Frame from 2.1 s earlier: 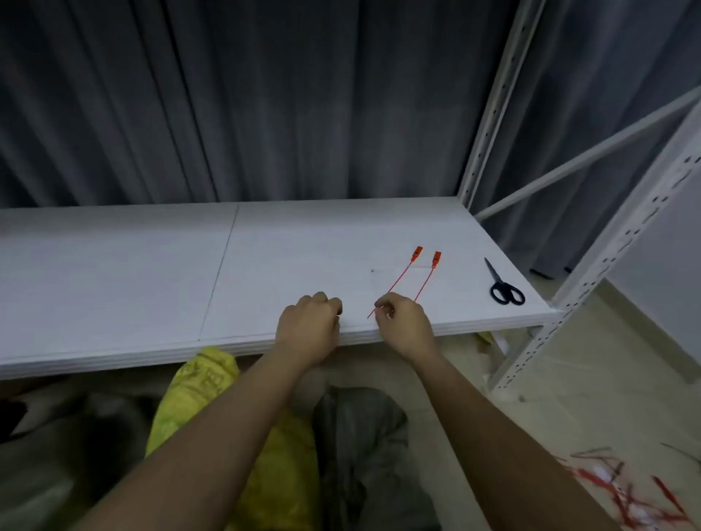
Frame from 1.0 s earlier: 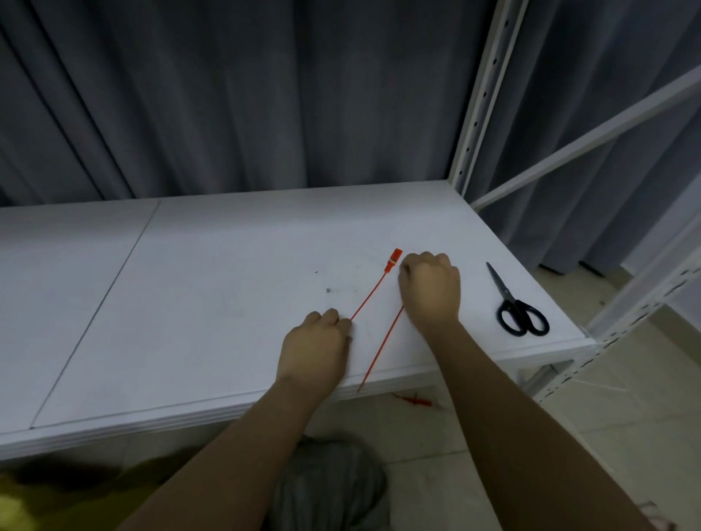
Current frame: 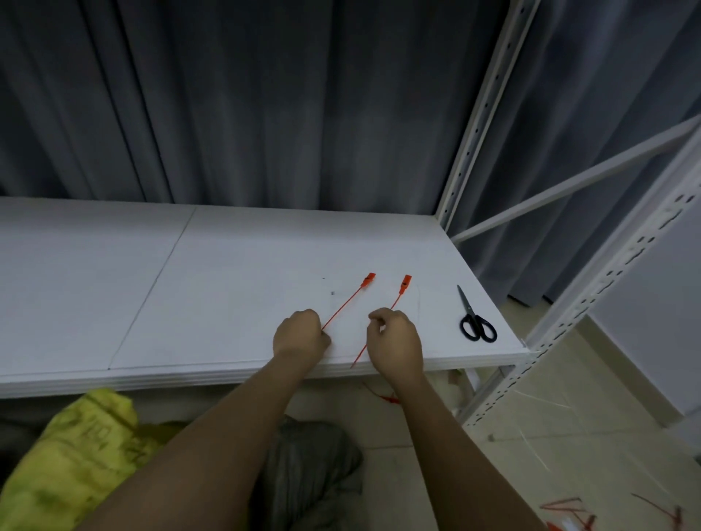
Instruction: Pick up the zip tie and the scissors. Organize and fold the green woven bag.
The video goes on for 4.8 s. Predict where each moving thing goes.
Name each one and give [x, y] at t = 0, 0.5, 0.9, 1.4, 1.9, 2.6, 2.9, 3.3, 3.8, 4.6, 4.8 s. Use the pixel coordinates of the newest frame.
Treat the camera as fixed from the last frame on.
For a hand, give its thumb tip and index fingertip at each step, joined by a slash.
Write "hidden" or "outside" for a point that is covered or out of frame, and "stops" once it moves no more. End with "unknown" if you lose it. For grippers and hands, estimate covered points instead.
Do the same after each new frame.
red zip tie: [346, 302] [276, 265] [34, 329] outside outside outside outside [25, 317] [15, 358] stops
left hand: [318, 335]/[312, 339] [188, 342]/[190, 336] outside unknown
right hand: [375, 317]/[372, 309] [235, 299]/[234, 300] outside outside outside outside outside [52, 338]/[74, 322] outside unknown

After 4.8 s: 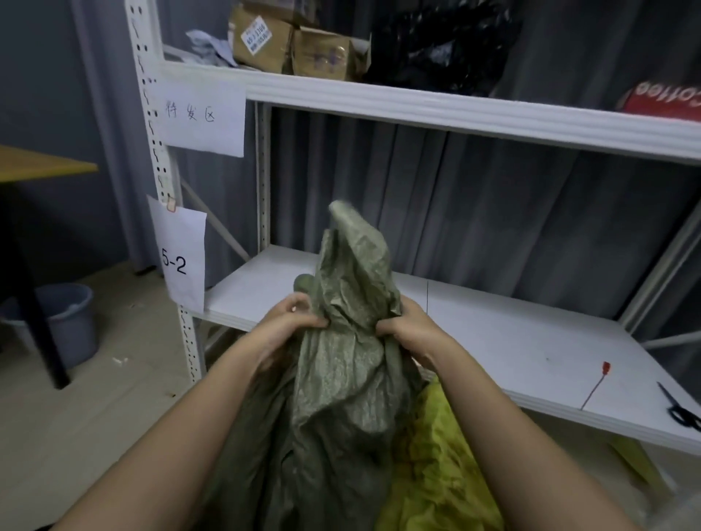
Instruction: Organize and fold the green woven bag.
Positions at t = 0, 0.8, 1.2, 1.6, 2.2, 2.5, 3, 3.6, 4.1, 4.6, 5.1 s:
green woven bag: [329, 400] [352, 359] [352, 368] [352, 371] [350, 334] [350, 347] [350, 343] [372, 348] [370, 342] [370, 331] [368, 331]
left hand: [330, 327]/[326, 307] [353, 241]/[335, 224] [371, 200]/[378, 225] [363, 209]/[355, 238] [311, 197]/[333, 204] [348, 208]/[373, 219] [357, 197]/[352, 210] [406, 205]/[406, 206] [356, 182]/[331, 195] [371, 192]/[364, 195] [375, 197]/[355, 179]
right hand: [373, 330]/[363, 300] [409, 253]/[424, 239] [369, 255]/[347, 250] [382, 236]/[371, 245] [450, 224]/[451, 226] [385, 210]/[401, 201] [419, 218]/[419, 221] [436, 218]/[425, 218] [436, 211]/[432, 214] [435, 217]/[433, 221] [424, 210]/[425, 209]

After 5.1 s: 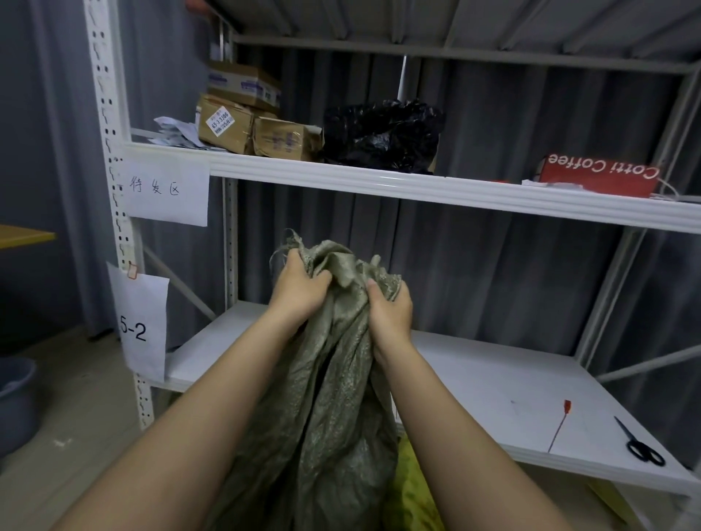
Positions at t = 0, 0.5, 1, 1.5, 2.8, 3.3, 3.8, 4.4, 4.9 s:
green woven bag: [323, 400] [319, 403] [308, 393] [280, 412] [296, 439] [291, 481] [294, 477] [296, 430] [304, 410]
left hand: [325, 269]/[308, 252] [381, 269]/[343, 254] [322, 282]/[325, 258] [288, 282]/[286, 262] [280, 311]/[288, 305] [283, 371]/[292, 356] [285, 362]/[298, 350] [321, 304]/[321, 277] [308, 291]/[287, 259]
right hand: [371, 278]/[373, 276] [363, 257]/[342, 262] [363, 304]/[351, 273] [332, 280]/[329, 286] [404, 292]/[379, 295] [346, 356]/[348, 355] [363, 323]/[363, 313] [320, 271]/[313, 281] [352, 294]/[365, 285]

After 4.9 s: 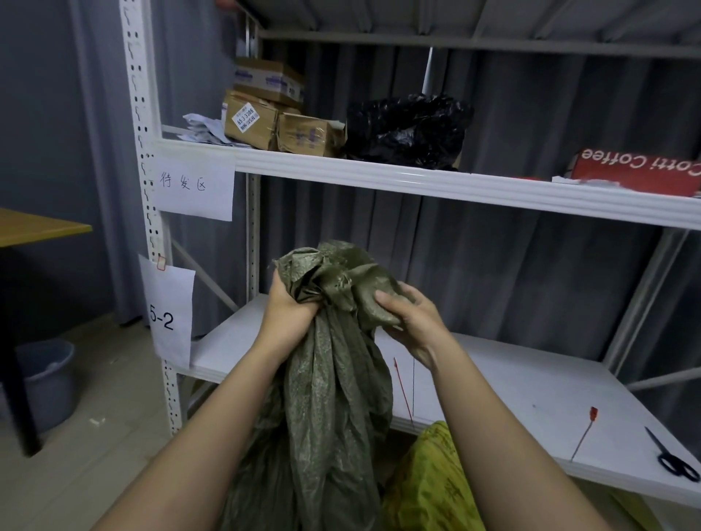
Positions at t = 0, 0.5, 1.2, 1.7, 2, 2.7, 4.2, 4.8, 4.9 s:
green woven bag: [323, 405] [321, 387] [296, 398] [320, 420] [324, 418] [281, 469] [303, 499] [306, 520] [298, 515]
left hand: [330, 288]/[309, 255] [367, 274]/[354, 242] [371, 258]/[359, 234] [359, 356]/[340, 309] [347, 336]/[344, 312] [354, 363]/[339, 324] [338, 425]/[334, 397] [325, 406]/[298, 384] [317, 406]/[307, 401]
right hand: [373, 292]/[386, 283] [331, 221]/[332, 232] [299, 279]/[309, 272] [308, 292]/[310, 300] [321, 276]/[329, 277] [289, 369]/[293, 366] [332, 377]/[330, 379] [328, 379]/[318, 369] [343, 385]/[333, 372]

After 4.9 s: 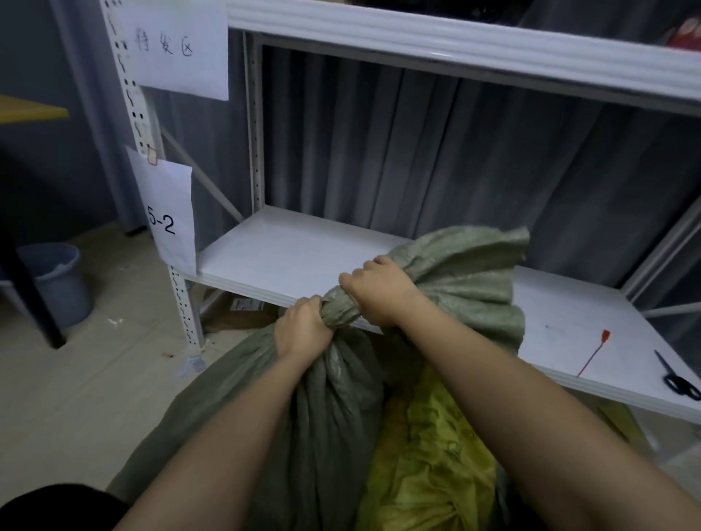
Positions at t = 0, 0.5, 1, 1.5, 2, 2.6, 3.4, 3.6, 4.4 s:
green woven bag: [312, 411] [305, 417] [299, 424] [298, 416] [308, 403] [299, 405] [300, 401] [299, 401] [294, 420]
left hand: [331, 313]/[320, 307] [333, 352]/[337, 334] [311, 328]/[323, 307] [328, 355]/[325, 300] [342, 354]/[340, 339] [320, 342]/[322, 332] [320, 313]/[314, 297] [329, 304]/[325, 294] [326, 317]/[325, 315]
right hand: [362, 292]/[350, 279] [376, 318]/[359, 302] [365, 342]/[359, 314] [340, 333]/[338, 318] [343, 300]/[327, 296] [347, 343]/[336, 302] [344, 318]/[354, 316] [349, 302]/[362, 293] [354, 353]/[353, 333]

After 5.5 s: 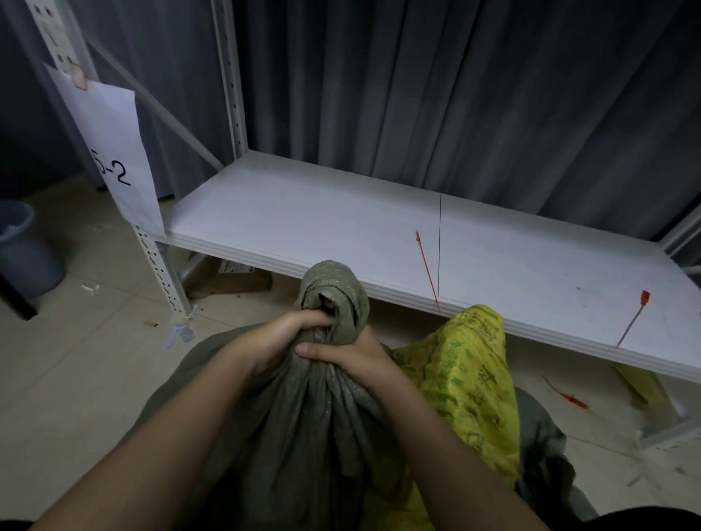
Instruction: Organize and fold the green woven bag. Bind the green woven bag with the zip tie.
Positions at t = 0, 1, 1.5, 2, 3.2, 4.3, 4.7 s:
red zip tie: [427, 268] [427, 268] [427, 268] [427, 268] [427, 268] [424, 220] [373, 350]
green woven bag: [296, 416] [289, 418] [278, 422] [278, 431] [292, 397] [293, 391] [278, 444]
left hand: [336, 326]/[351, 332] [335, 285]/[339, 289] [341, 332]/[326, 304] [347, 329]/[341, 324] [344, 295]/[330, 290] [357, 315]/[345, 309] [364, 366]/[352, 346]
right hand: [305, 355]/[311, 328] [289, 374]/[323, 321] [309, 336]/[314, 321] [286, 367]/[311, 321] [403, 306]/[397, 296] [414, 273]/[408, 275] [388, 339]/[381, 342]

